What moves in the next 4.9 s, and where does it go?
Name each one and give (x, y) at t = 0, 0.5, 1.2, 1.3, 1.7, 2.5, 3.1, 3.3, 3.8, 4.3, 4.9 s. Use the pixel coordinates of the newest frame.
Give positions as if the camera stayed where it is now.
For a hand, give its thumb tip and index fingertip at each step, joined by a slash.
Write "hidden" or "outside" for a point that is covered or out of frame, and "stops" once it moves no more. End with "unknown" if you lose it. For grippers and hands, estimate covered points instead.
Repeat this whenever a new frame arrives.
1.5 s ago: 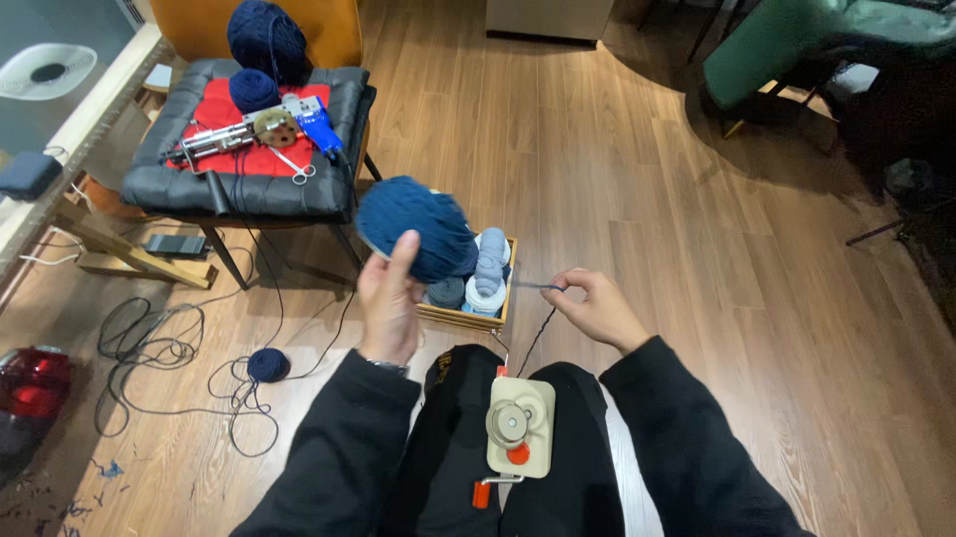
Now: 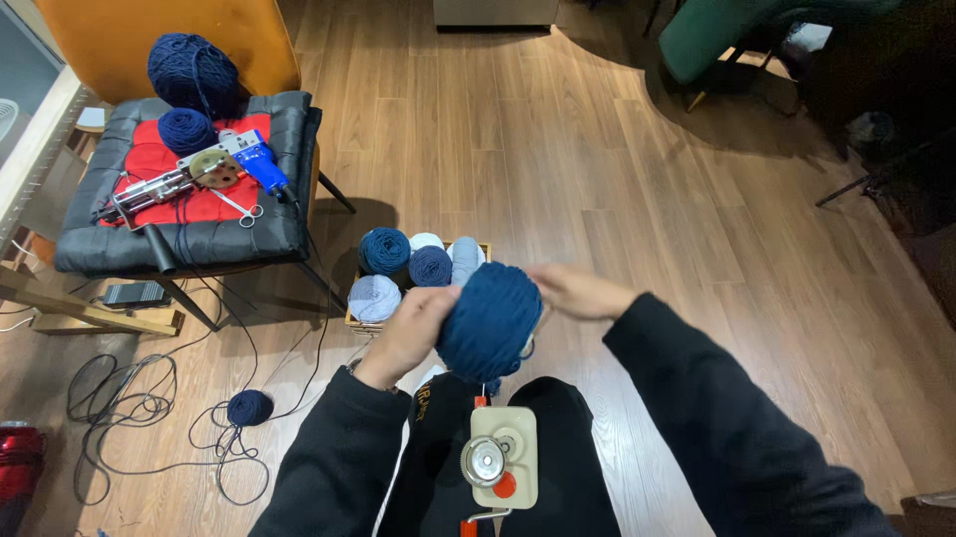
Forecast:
teal yarn on cream spool: (488, 321) (480, 271) (483, 279) (485, 276) (478, 319) (453, 522) outside (379, 532) (366, 499) (362, 492) (371, 488)
tangled teal yarn clump: hidden (530, 365) (529, 369) (502, 365) (539, 385) outside outside outside outside outside outside
left hand: (466, 293)/(466, 326) (437, 269)/(451, 296) (473, 292)/(481, 313) (463, 296)/(473, 299) (465, 326)/(470, 323) outside/(449, 526) outside/(385, 535) (402, 525)/(390, 522) (385, 498)/(377, 493) (380, 495)/(371, 484) (394, 492)/(385, 484)
right hand: (527, 292)/(520, 302) (511, 344)/(517, 357) (519, 323)/(519, 333) (514, 332)/(514, 341) (511, 390)/(508, 378) outside outside outside outside outside/(485, 536) outside

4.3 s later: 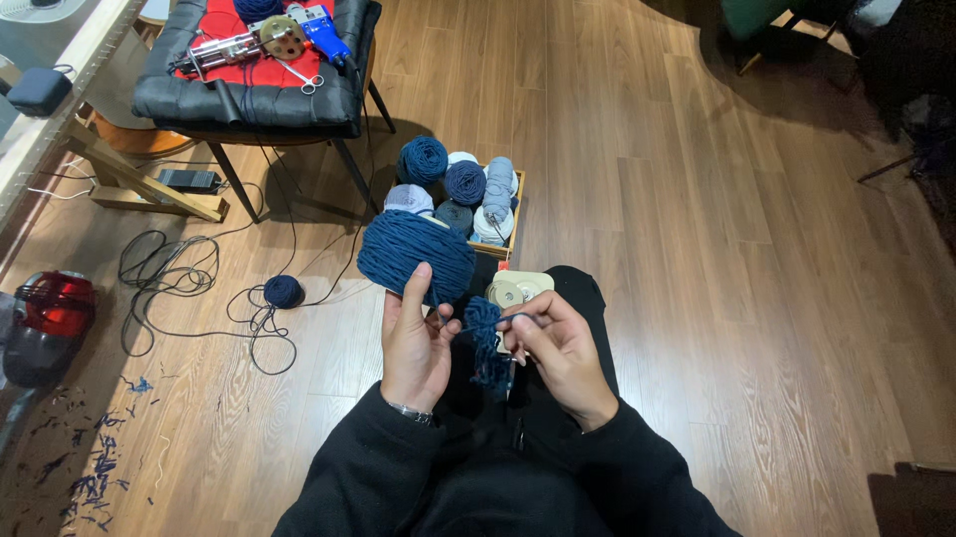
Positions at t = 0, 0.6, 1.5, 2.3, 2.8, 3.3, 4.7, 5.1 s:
teal yarn on cream spool: (417, 258) (428, 246) (419, 334) (477, 391) (497, 405) (509, 400) stops
tangled teal yarn clump: (487, 343) (476, 337) (583, 416) (629, 362) (635, 314) (599, 316) (619, 260) (591, 259)
left hand: (429, 272)/(418, 273) (443, 265)/(433, 267) (457, 390)/(417, 393) (533, 452)/(474, 425) (554, 423)/(511, 419) (601, 351)/(591, 277) (563, 267)/(582, 257) (589, 259)/(602, 250)
right hand: (518, 325)/(515, 323) (470, 378)/(494, 349) (545, 438)/(546, 431) (597, 373)/(592, 355) (628, 320)/(629, 291) (593, 347)/(600, 310) (627, 263)/(639, 242) (633, 241)/(649, 206)

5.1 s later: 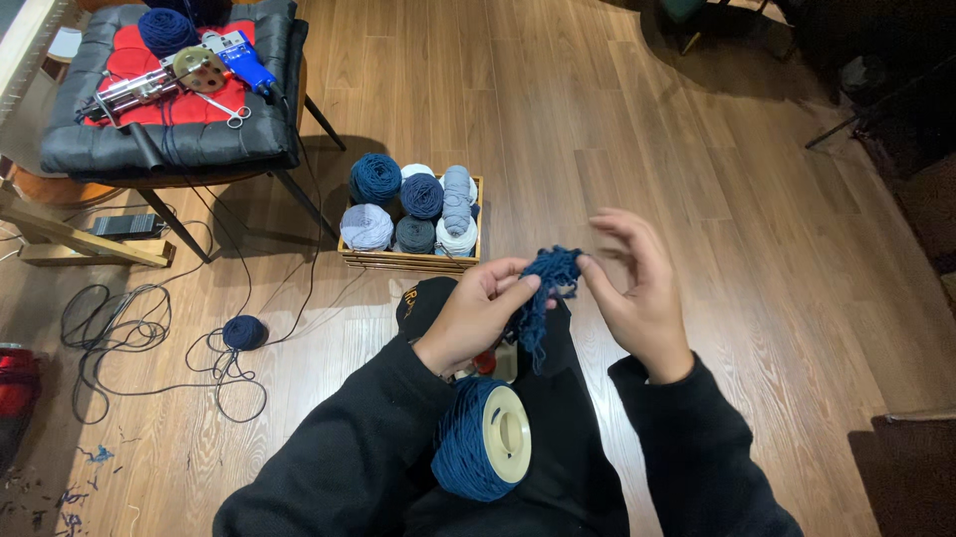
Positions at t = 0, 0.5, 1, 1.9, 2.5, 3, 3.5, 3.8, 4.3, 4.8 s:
tangled teal yarn clump: (544, 286) (532, 275) (529, 282) (564, 303) (624, 319) (656, 328) (602, 251) (552, 267) (528, 248) (540, 260)
left hand: (541, 287)/(554, 274) (511, 274)/(526, 264) (501, 286)/(507, 295) (529, 263)/(536, 265) (522, 270)/(540, 289) (247, 244)/(373, 265) (557, 320)/(567, 305) (568, 291)/(576, 235) (537, 258)/(527, 244) (550, 270)/(546, 243)
right hand: (583, 263)/(595, 226) (545, 304)/(549, 289) (666, 257)/(660, 250) (613, 297)/(603, 282) (524, 335)/(521, 339) (652, 296)/(649, 319) (633, 242)/(625, 234) (583, 263)/(580, 240) (599, 262)/(595, 246) (565, 286)/(564, 258)

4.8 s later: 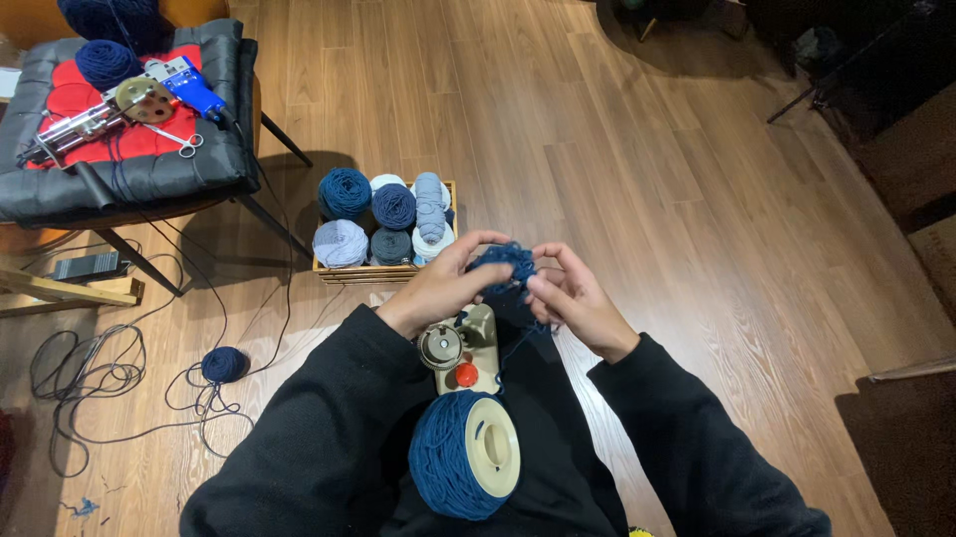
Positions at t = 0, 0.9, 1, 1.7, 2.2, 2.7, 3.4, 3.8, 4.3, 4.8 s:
tangled teal yarn clump: (505, 265) (502, 254) (500, 257) (429, 232) (409, 229) (369, 228) (426, 233) (487, 237) (454, 230) (437, 232)
left hand: (514, 275)/(510, 248) (482, 286)/(492, 268) (479, 277)/(487, 269) (419, 207)/(364, 181) (395, 230)/(405, 202) (351, 235)/(362, 209) (411, 228)/(412, 246) (486, 225)/(488, 243) (448, 246)/(445, 208) (416, 230)/(442, 209)
right hand: (533, 288)/(530, 259) (544, 270)/(536, 259) (535, 283)/(538, 253) (588, 256)/(568, 267) (669, 219)/(662, 236) (704, 219)/(693, 232) (577, 281)/(584, 266) (474, 285)/(477, 250) (518, 255)/(516, 246) (529, 252)/(536, 234)

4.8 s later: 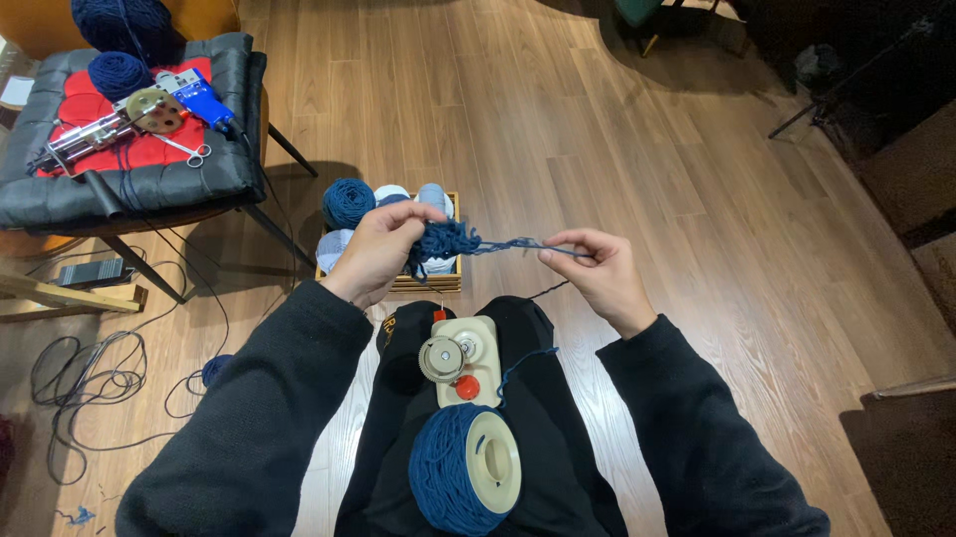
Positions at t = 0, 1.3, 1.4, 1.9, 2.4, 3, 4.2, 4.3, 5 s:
tangled teal yarn clump: (444, 242) (503, 260) (511, 255) (525, 262) (443, 242) (359, 214) (402, 221) (382, 220) hidden
left hand: (424, 239)/(449, 219) (512, 279)/(508, 265) (502, 272)/(493, 263) (513, 277)/(519, 229) (434, 213)/(435, 225) (355, 184)/(353, 199) (405, 200)/(404, 196) (384, 210)/(383, 205) (523, 253)/(529, 243)
right hand: (534, 263)/(542, 245) (520, 272)/(516, 272) (538, 259)/(532, 259) (534, 259)/(524, 264) (545, 270)/(543, 272) (688, 234)/(687, 237) (533, 267)/(532, 283) (574, 249)/(568, 265) (511, 219)/(491, 217)

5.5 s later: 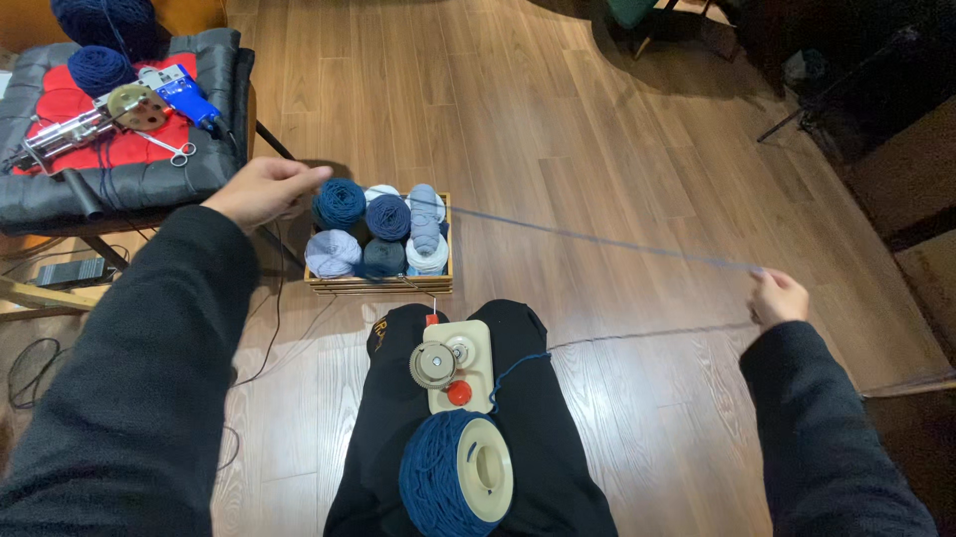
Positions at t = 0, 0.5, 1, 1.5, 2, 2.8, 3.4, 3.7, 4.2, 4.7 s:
tangled teal yarn clump: hidden hidden hidden (571, 290) (540, 276) (471, 245) (404, 245) (402, 237) (477, 246) (479, 259)
left hand: (337, 176)/(318, 201) (472, 184)/(472, 195) (441, 188)/(439, 200) (452, 209)/(452, 219) (522, 244)/(527, 254) (503, 223)/(507, 247) (434, 232)/(431, 248) (425, 227)/(419, 251) (506, 212)/(494, 256) (483, 256)/(492, 258)
right hand: (752, 269)/(748, 271) (539, 224)/(552, 204) (599, 218)/(590, 232) (604, 260)/(600, 268) (575, 209)/(554, 211) (543, 245)/(545, 216) (633, 241)/(622, 257) (681, 276)/(668, 287) (499, 260)/(501, 226) (498, 269)/(499, 250)

